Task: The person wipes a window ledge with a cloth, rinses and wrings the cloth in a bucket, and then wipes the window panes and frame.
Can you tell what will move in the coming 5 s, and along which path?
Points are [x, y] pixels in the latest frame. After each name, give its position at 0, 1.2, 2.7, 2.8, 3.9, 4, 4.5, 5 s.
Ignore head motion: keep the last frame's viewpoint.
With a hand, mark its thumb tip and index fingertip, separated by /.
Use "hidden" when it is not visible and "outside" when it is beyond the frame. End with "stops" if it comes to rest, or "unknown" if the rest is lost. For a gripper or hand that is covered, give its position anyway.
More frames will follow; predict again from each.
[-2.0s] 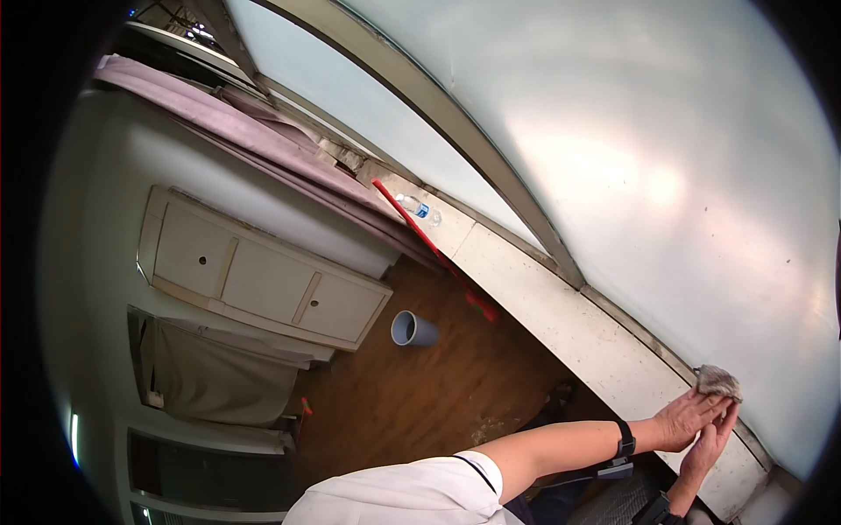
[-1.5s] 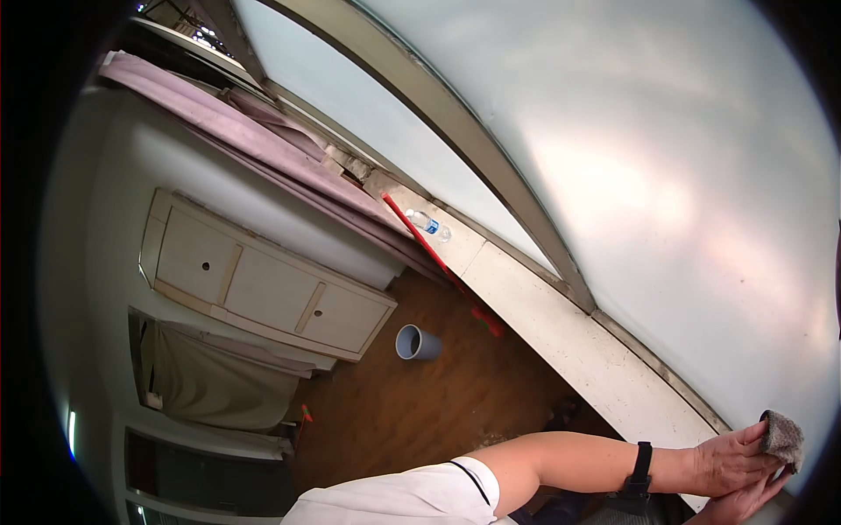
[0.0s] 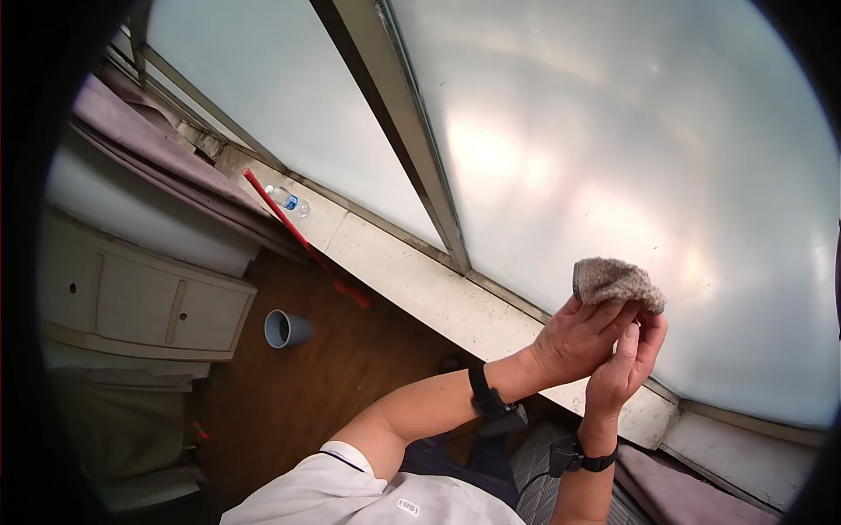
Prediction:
gray-brown cleaning cloth: [616, 285] [581, 122] [451, 12] [444, 125] [552, 266] [602, 275] [623, 117] [601, 299]
left hand: [616, 338]/[632, 301] [606, 221]/[633, 160] [559, 137]/[514, 31] [517, 200]/[484, 128] [563, 320]/[578, 280] [600, 334]/[626, 303] [647, 251]/[681, 183] [575, 339]/[619, 315]
right hand: [631, 326]/[640, 298] [616, 265]/[662, 176] [435, 143]/[529, 35] [435, 212]/[482, 139] [552, 310]/[585, 286] [601, 319]/[632, 297] [657, 245]/[731, 190] [598, 334]/[632, 316]

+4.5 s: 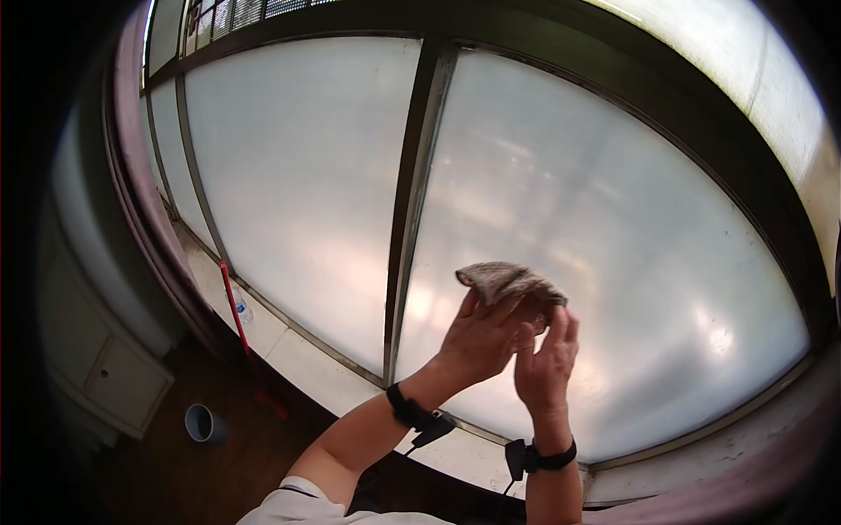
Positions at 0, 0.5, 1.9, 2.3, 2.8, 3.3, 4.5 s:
gray-brown cleaning cloth: [510, 285] [501, 383] [549, 415] [557, 372] [480, 404] [583, 390] [606, 449]
left hand: [520, 335]/[532, 306] [488, 411]/[515, 390] [529, 435]/[558, 422] [536, 399]/[564, 380] [465, 421]/[492, 409] [563, 414]/[587, 396] [588, 463]/[609, 454]
right hand: [522, 327]/[553, 304] [503, 407]/[524, 392] [565, 424]/[568, 420] [573, 392]/[581, 389] [495, 410]/[497, 413] [603, 397]/[607, 396] [617, 451]/[619, 446]

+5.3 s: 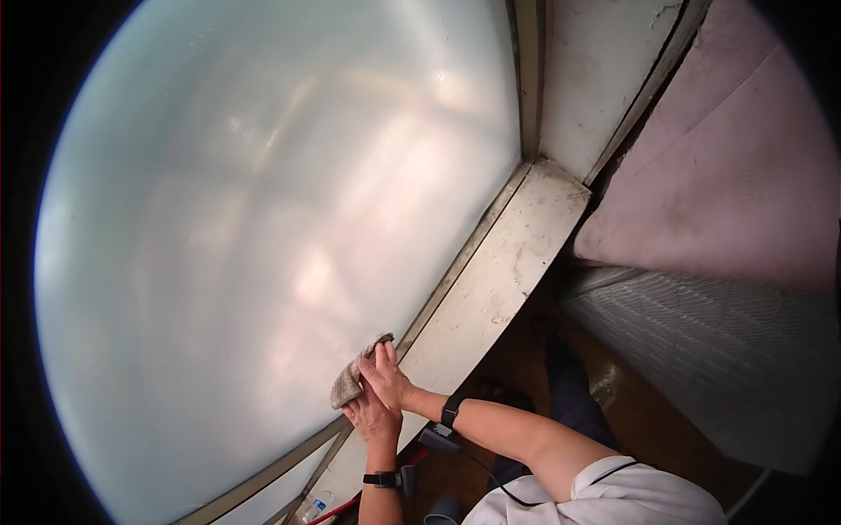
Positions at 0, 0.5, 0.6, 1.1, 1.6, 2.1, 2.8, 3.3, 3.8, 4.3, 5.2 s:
gray-brown cleaning cloth: [355, 374] [469, 223] [483, 202] [463, 235] [374, 365] [417, 249] [378, 342] [396, 259] [385, 353] [303, 430] [330, 379]
left hand: [389, 393]/[360, 369] [481, 269]/[472, 230] [494, 247]/[486, 209] [470, 275]/[465, 242] [394, 395]/[379, 367] [440, 323]/[415, 287] [403, 377]/[383, 353] [422, 318]/[396, 287] [396, 381]/[387, 362] [338, 433]/[311, 423] [362, 375]/[319, 374]
right hand: [362, 355]/[377, 338] [480, 193]/[483, 189] [497, 171]/[497, 167] [485, 204]/[474, 207] [392, 328]/[387, 333] [406, 265]/[429, 218] [374, 325]/[400, 304] [383, 259]/[420, 203] [402, 317]/[382, 324] [321, 409]/[305, 417] [516, 182]/[518, 172]

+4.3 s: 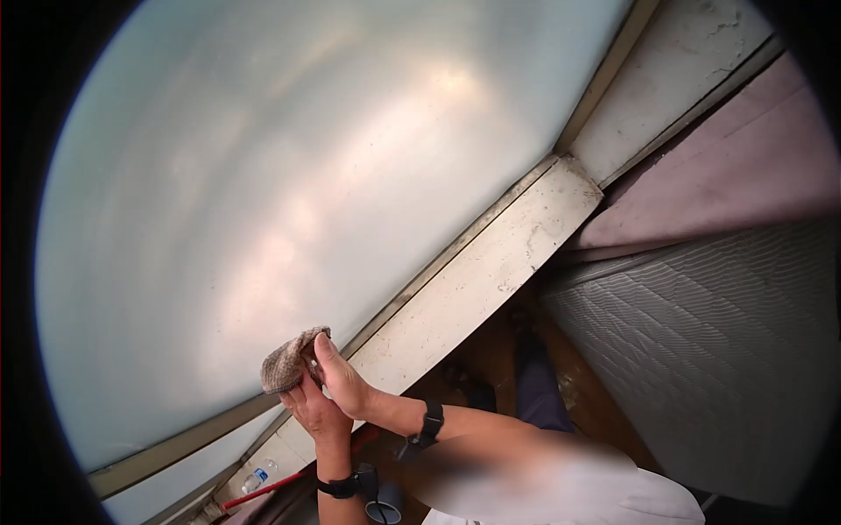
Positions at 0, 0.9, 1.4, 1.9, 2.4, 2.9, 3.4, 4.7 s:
gray-brown cleaning cloth: [289, 361] [350, 294] [347, 299] [352, 292] [347, 299] [301, 349] [223, 410] hidden
left hand: [331, 372]/[302, 353] [383, 300]/[343, 282] [377, 308]/[337, 293] [380, 307]/[341, 283] [385, 306]/[337, 292] [340, 340]/[287, 348] [256, 385]/[222, 399] unknown
right hand: [322, 334]/[294, 345] [545, 167]/[545, 161] [547, 160]/[545, 155] [551, 159]/[548, 154] [507, 228]/[506, 234] [492, 286]/[490, 289] [551, 298]/[550, 300] [551, 280]/[551, 280]

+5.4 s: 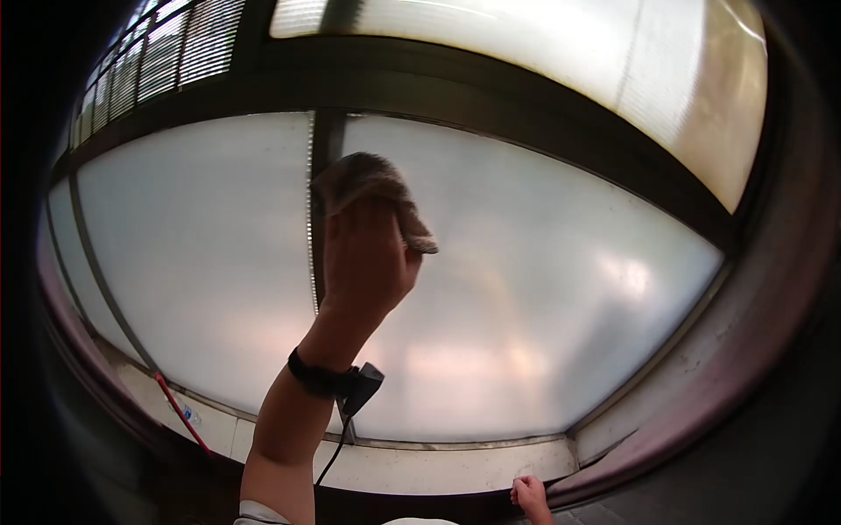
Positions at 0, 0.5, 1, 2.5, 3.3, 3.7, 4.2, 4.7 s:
gray-brown cleaning cloth: [372, 189] [361, 376] [400, 261] [366, 337] [364, 423] [390, 400] [382, 420] [402, 437]
left hand: [414, 240]/[392, 201] [384, 403]/[372, 374] [434, 288]/[421, 268] [333, 455]/[334, 419] [281, 486]/[279, 462] [285, 486]/[282, 464] [288, 489]/[286, 468] [281, 497]/[278, 480]
right hand: [515, 481]/[513, 483] [510, 505]/[508, 507] [509, 499]/[507, 501] [337, 370]/[349, 341] [361, 418]/[369, 421] [396, 401]/[406, 403] [393, 418]/[395, 421] [409, 433]/[400, 432]

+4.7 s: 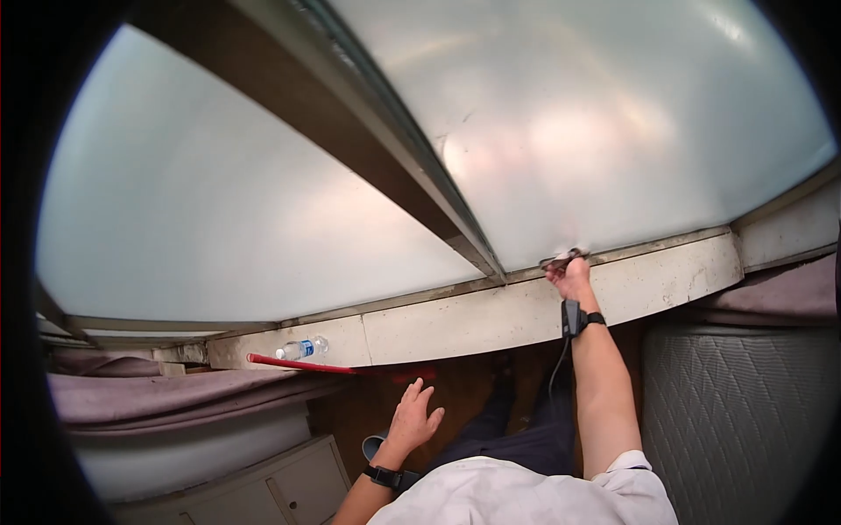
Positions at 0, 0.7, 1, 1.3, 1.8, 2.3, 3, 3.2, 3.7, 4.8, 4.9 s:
gray-brown cleaning cloth: [562, 259] [556, 191] [523, 267] [577, 302] [647, 438] [641, 435] [648, 415] [648, 418] [651, 414] [640, 426] [638, 429]
left hand: [441, 411]/[429, 388] [449, 404]/[439, 381] [438, 408]/[429, 386] [440, 405]/[431, 383] [448, 384]/[444, 364] [445, 339]/[436, 310] [469, 311]/[457, 280] [500, 323]/[491, 301] [508, 333]/[501, 320] [514, 334]/[502, 319] [510, 327]/[498, 311]
right hand: [569, 251]/[558, 253] [557, 189]/[576, 188] [529, 259]/[537, 259] [581, 302]/[585, 303] [634, 434]/[631, 436] [639, 435]/[635, 433] [652, 416]/[650, 415] [652, 419]/[651, 419] [656, 414]/[657, 414] [643, 426]/[644, 423] [640, 429]/[641, 426]

